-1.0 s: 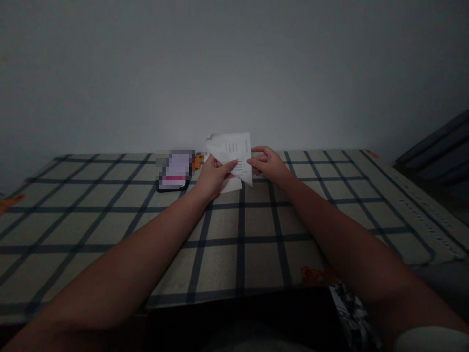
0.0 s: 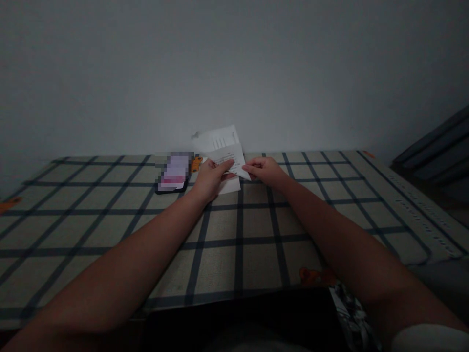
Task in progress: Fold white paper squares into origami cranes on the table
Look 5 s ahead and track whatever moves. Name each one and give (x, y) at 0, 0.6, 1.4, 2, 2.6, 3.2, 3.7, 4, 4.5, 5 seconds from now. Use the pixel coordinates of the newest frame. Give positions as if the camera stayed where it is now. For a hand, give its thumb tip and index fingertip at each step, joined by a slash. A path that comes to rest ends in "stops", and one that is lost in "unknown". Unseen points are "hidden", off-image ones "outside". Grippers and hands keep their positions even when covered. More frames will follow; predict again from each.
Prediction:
white printed paper sheet: (226, 148) (219, 145) (231, 157) (231, 157) (235, 155) (235, 156) (235, 155) (237, 152) (239, 150) (234, 150)
left hand: (236, 163)/(233, 157) (233, 161)/(227, 150) (238, 167)/(237, 162) (239, 167)/(237, 162) (231, 158)/(231, 159) (219, 151)/(223, 158) (212, 149)/(215, 155) (232, 158)/(233, 167) (234, 160)/(234, 165) (232, 160)/(228, 167)
right hand: (243, 168)/(244, 173) (242, 173)/(243, 177) (246, 160)/(247, 167) (246, 161)/(246, 166) (248, 160)/(248, 164) (249, 160)/(250, 165) (249, 160)/(249, 165) (250, 157)/(251, 161) (251, 156)/(251, 160) (246, 161)/(247, 165)

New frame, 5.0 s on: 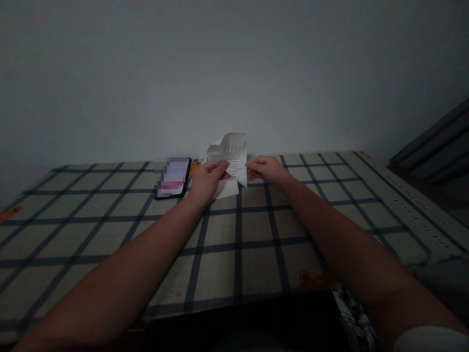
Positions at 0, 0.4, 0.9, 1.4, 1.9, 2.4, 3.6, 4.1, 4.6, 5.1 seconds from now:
white printed paper sheet: (232, 154) (231, 150) (226, 146) (224, 145) (224, 145) (225, 145) (231, 138) (228, 142) (229, 154) (231, 157)
left hand: (231, 164)/(226, 172) (237, 168)/(236, 175) (234, 166)/(229, 176) (241, 171)/(239, 176) (240, 172)/(236, 177) (240, 172)/(234, 178) (244, 178)/(242, 182) (241, 173)/(238, 176) (235, 170)/(232, 175) (233, 168)/(234, 170)
right hand: (245, 164)/(245, 169) (246, 163)/(246, 166) (243, 168)/(243, 171) (242, 167)/(244, 170) (241, 171)/(243, 176) (242, 174)/(242, 176) (243, 166)/(243, 169) (241, 171)/(243, 172) (243, 165)/(243, 172) (244, 164)/(245, 168)

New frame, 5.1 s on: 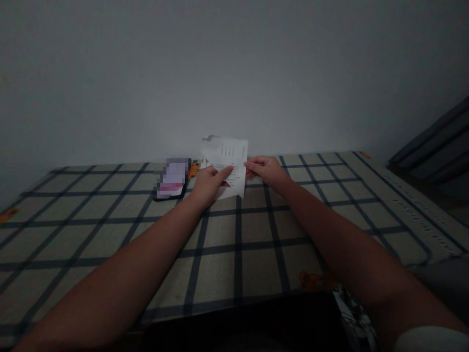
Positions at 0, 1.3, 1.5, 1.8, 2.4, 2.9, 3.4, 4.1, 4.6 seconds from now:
left hand: (233, 168)/(233, 171) (232, 167)/(230, 171) (229, 165)/(225, 168) (226, 164)/(226, 168) (218, 161)/(222, 162) (213, 155)/(217, 161) (222, 158)/(226, 162) (237, 172)/(235, 177) (235, 169)/(230, 175)

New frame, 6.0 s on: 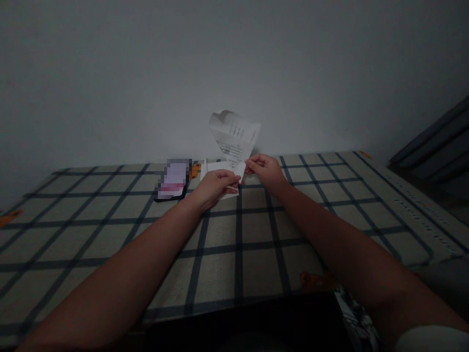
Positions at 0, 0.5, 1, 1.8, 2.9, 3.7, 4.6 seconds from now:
white printed paper sheet: (236, 139) (239, 139) (234, 153) (246, 149) (240, 153) (233, 151) (231, 162)
left hand: (242, 178)/(238, 182) (245, 187)/(239, 176) (222, 159)/(220, 169) (216, 154)/(217, 159) (233, 172)/(229, 164) (234, 171)/(234, 172) (236, 173)/(230, 180)
right hand: (245, 161)/(247, 164) (246, 161)/(248, 164) (249, 163)/(250, 164) (260, 147)/(258, 151) (255, 155)/(258, 151) (244, 161)/(242, 156) (243, 162)/(244, 164)

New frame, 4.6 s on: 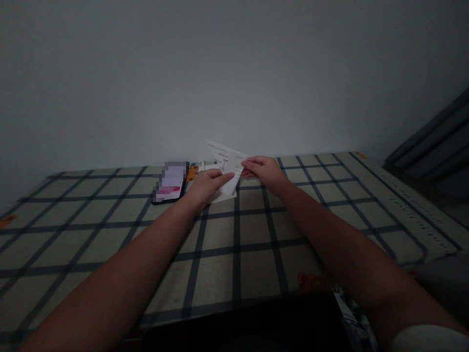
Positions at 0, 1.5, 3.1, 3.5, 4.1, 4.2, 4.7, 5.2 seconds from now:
white printed paper sheet: (229, 164) (228, 173) (226, 174) (226, 171) (220, 164) (218, 162) (217, 160) (214, 158)
right hand: (240, 164)/(241, 165) (242, 159)/(242, 165) (239, 166)/(241, 165) (241, 161)/(240, 167) (236, 173)/(235, 175) (235, 175)/(235, 177) stops

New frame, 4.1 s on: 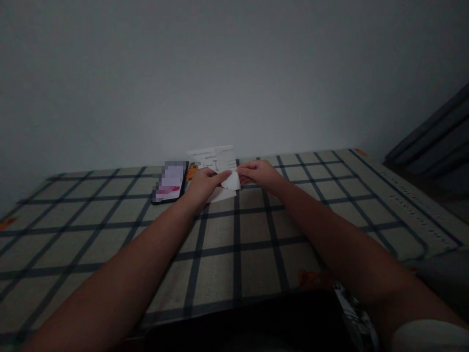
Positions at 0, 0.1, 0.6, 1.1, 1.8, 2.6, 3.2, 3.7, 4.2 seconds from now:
white printed paper sheet: (219, 163) (217, 161) (216, 160) (212, 157) (217, 160) (229, 172) stops
left hand: (231, 173)/(230, 173) (230, 172)/(229, 171) (229, 170)/(228, 170) (227, 167)/(226, 169) (219, 163)/(218, 170) (233, 174)/(232, 173) (231, 170)/(232, 174) (229, 168)/(231, 175) (232, 173)/(232, 173)
right hand: (236, 172)/(234, 174) (234, 174)/(234, 176) (234, 175)/(233, 178) (235, 176)/(234, 177) (237, 178)/(236, 177) (240, 165)/(239, 166) stops

